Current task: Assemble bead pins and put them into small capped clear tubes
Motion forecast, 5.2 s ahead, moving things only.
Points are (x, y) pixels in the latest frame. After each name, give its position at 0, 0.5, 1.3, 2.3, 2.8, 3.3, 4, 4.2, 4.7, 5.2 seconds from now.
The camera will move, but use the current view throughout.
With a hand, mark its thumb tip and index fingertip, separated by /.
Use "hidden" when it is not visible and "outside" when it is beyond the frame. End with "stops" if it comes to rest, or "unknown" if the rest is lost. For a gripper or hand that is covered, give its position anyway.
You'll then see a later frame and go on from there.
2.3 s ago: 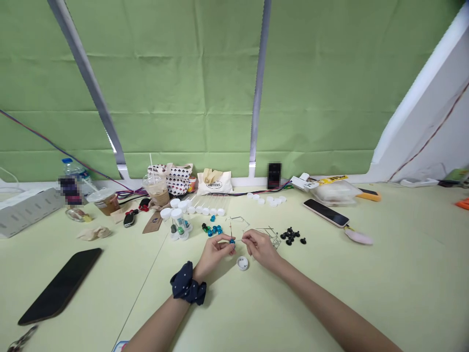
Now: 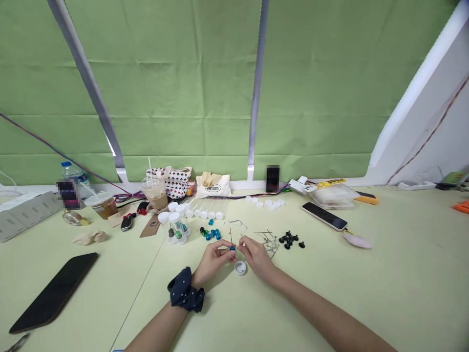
small metal hex key: (237, 245) hidden hidden hidden hidden (243, 253) stops
small black fitting: hidden hidden hidden hidden hidden hidden hidden hidden (282, 240) (243, 242)
left hand: (235, 253)/(237, 248) (237, 257)/(238, 252) (236, 254)/(238, 252) (235, 253)/(235, 249) (228, 243)/(227, 240) (224, 239)/(226, 236) (224, 241)/(226, 237) (225, 241)/(227, 238) (227, 243)/(227, 239) (230, 246)/(229, 242)
right hand: (240, 246)/(240, 250) (240, 246)/(243, 256) (240, 248)/(241, 255) (244, 251)/(239, 254) (244, 244)/(242, 249) (244, 253)/(244, 256) (255, 236)/(247, 235) (269, 229)/(263, 229) (284, 239)/(285, 238) (247, 240)/(251, 240)

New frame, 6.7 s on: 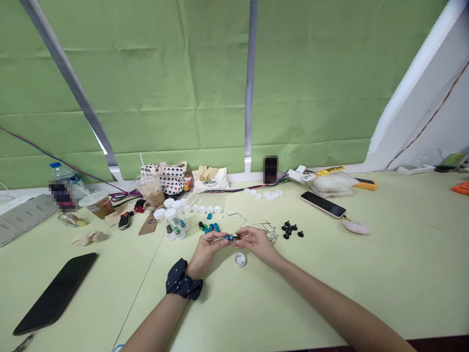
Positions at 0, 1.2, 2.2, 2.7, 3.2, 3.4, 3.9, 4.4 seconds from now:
right hand: (238, 242)/(237, 236) (238, 237)/(241, 246) (239, 237)/(242, 250) (237, 243)/(240, 247) (237, 240)/(240, 245) (238, 239)/(241, 246) stops

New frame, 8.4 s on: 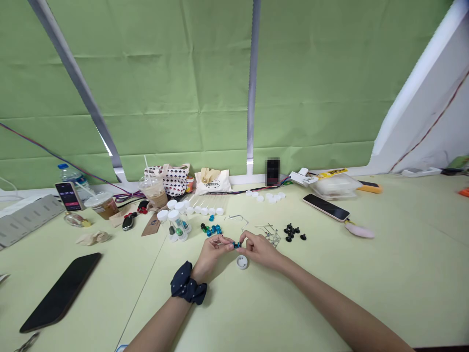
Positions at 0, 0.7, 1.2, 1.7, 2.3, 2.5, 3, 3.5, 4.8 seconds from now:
blue bead with metal pin: (237, 245) (236, 246) (239, 245) (244, 244) (252, 239) (256, 228) (263, 223) (254, 224) (241, 225)
small black fitting: (240, 245) hidden hidden hidden (250, 244) (252, 231) (259, 226) (250, 228) (238, 229)
left hand: (233, 246)/(231, 247) (233, 246)/(231, 248) (240, 250)/(241, 255) (242, 244)/(246, 242) (229, 205)/(225, 206) (227, 210)/(223, 207) (237, 244)/(238, 237) (234, 241)/(236, 237) (231, 239)/(233, 234)
right hand: (238, 249)/(241, 247) (239, 248)/(240, 249) (236, 255)/(230, 249) (250, 232)/(250, 236) (259, 217)/(256, 229) (269, 210)/(267, 221) (276, 206)/(275, 216) (267, 212)/(262, 220) (263, 215)/(261, 218)

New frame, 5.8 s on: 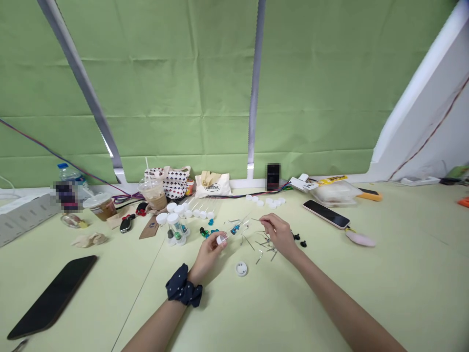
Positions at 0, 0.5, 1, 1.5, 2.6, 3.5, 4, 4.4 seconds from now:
blue bead with metal pin: (235, 229) (239, 234) (241, 237) (234, 240) (232, 245) (224, 246) stops
small black fitting: (233, 232) (236, 237) (238, 240) (232, 243) hidden hidden hidden hidden
clear tube with white base: (232, 232) (235, 237) (236, 240) (234, 240) (233, 245) (225, 246) (223, 241) (223, 241)
white tube cap: hidden hidden hidden hidden hidden (258, 198) (233, 207) (227, 219)
left hand: (227, 242)/(227, 235) (231, 247)/(231, 240) (233, 251)/(232, 243) (233, 251)/(232, 244) (234, 257)/(231, 248) (227, 256)/(226, 249) (226, 251)/(226, 249) (226, 252)/(224, 252)
right hand: (265, 223)/(260, 224) (257, 228)/(255, 227) (257, 229)/(259, 221) (257, 229)/(251, 226) (249, 233)/(245, 238) (258, 201)/(259, 197) (235, 206)/(236, 204) (230, 222)/(223, 213)

